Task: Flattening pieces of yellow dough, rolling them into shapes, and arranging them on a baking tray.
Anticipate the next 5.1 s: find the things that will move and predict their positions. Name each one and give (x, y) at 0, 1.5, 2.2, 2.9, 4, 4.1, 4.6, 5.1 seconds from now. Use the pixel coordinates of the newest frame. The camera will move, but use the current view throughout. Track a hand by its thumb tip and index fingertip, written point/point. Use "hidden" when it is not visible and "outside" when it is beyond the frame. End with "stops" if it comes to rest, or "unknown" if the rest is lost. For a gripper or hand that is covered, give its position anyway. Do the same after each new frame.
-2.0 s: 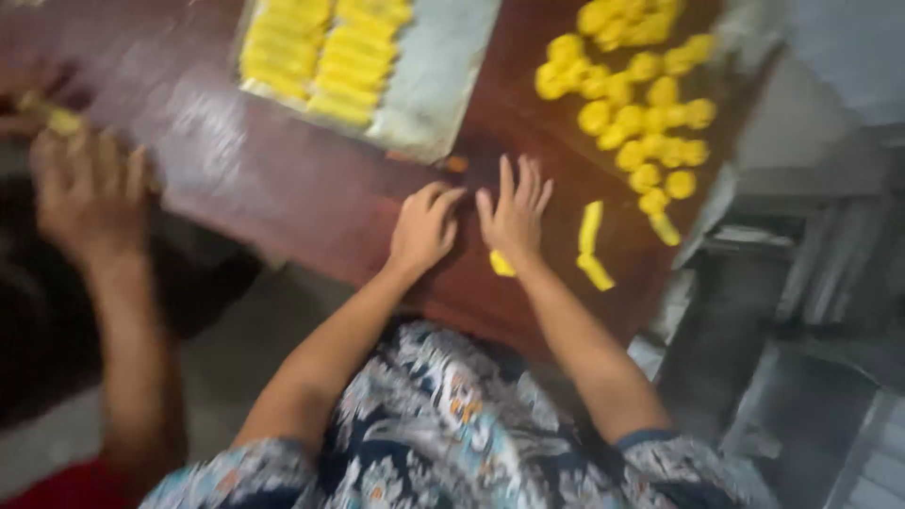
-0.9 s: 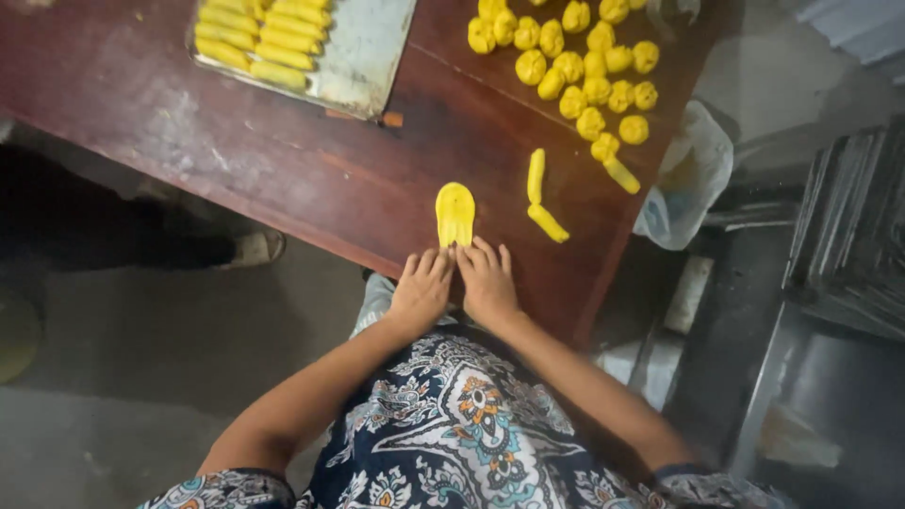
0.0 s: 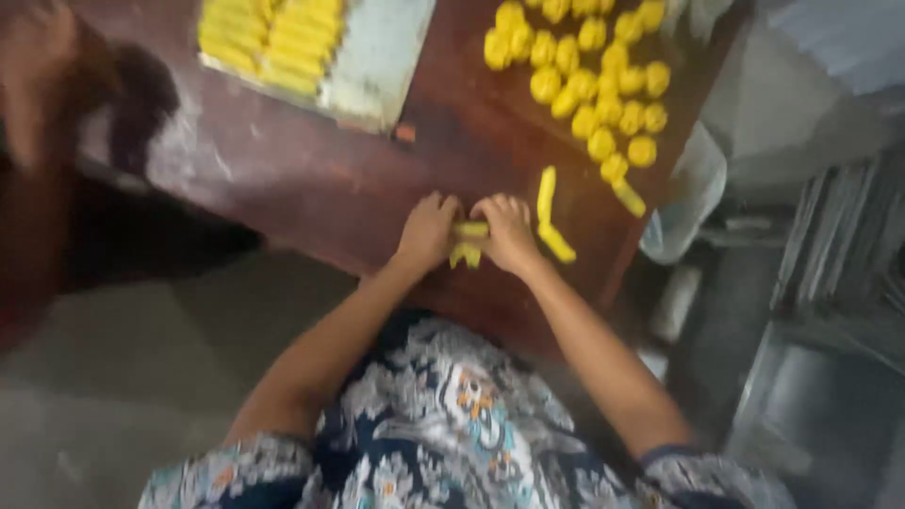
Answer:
yellow dough piece: (468, 238) (601, 220) stops
yellow dough piece: (614, 168) (648, 184) (514, 228) (506, 206) (500, 238) (499, 241) (477, 202) (469, 223)
left hand: (460, 235)/(457, 212) (404, 198)/(405, 178) (399, 201)/(404, 179) (429, 212)/(437, 188) (432, 214)/(440, 190) (428, 212)/(437, 189) (455, 266)/(462, 233) (449, 211)/(450, 177)
right hand: (468, 236)/(476, 216) (608, 195)/(633, 175) (511, 224)/(528, 210) (503, 247)/(520, 219) (488, 203)/(507, 168) (497, 200)/(509, 170) (479, 264)/(474, 232) (472, 212)/(473, 184)

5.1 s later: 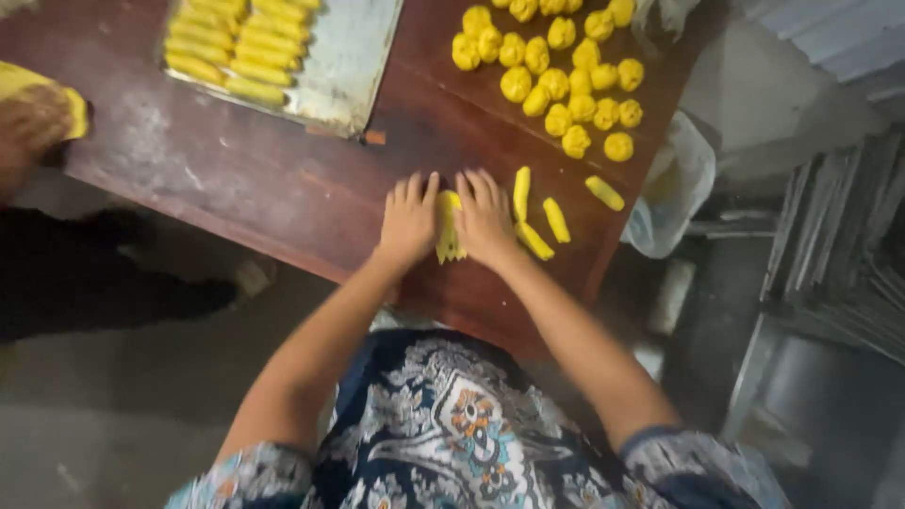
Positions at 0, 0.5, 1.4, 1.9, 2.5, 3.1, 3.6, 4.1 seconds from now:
yellow dough piece: (448, 226) (461, 225) (469, 278) (492, 271) (607, 334) (449, 45) outside hidden
yellow dough roll: (522, 194) (522, 194) (522, 194) (522, 194) (548, 264) (374, 0) hidden hidden
left hand: (437, 210)/(437, 176) (452, 216)/(442, 207) (406, 194)/(403, 172) (450, 207)/(461, 184) (544, 242)/(551, 235) (445, 48)/(447, 44) unknown
right hand: (460, 210)/(460, 182) (461, 216)/(464, 202) (458, 292)/(474, 249) (471, 262)/(492, 222) (629, 319)/(620, 300) (462, 91)/(471, 25) outside outside

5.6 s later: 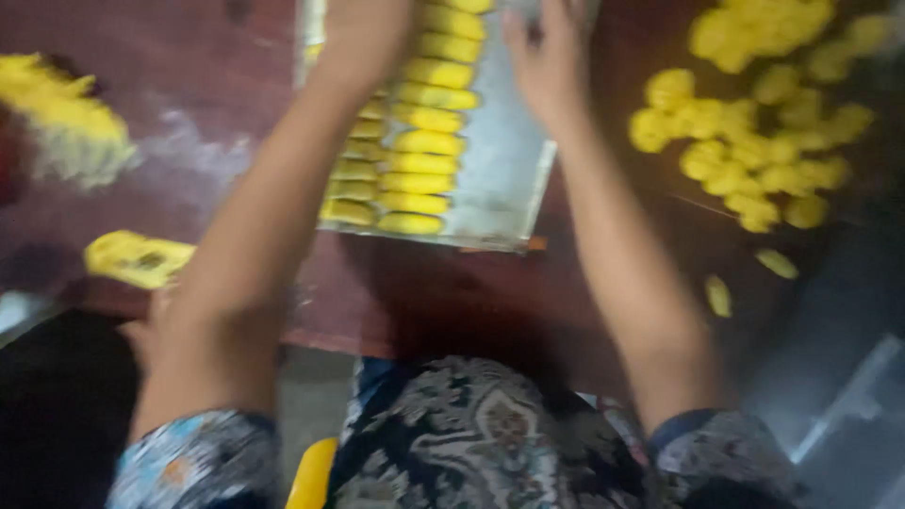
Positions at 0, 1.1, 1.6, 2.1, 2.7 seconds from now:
yellow dough piece: (717, 294) (584, 212) hidden hidden (615, 300)
left hand: (394, 24)/(391, 20) (611, 266)/(621, 239) unknown
right hand: (513, 24)/outside (620, 267)/(624, 237) outside outside (642, 345)/(672, 329)

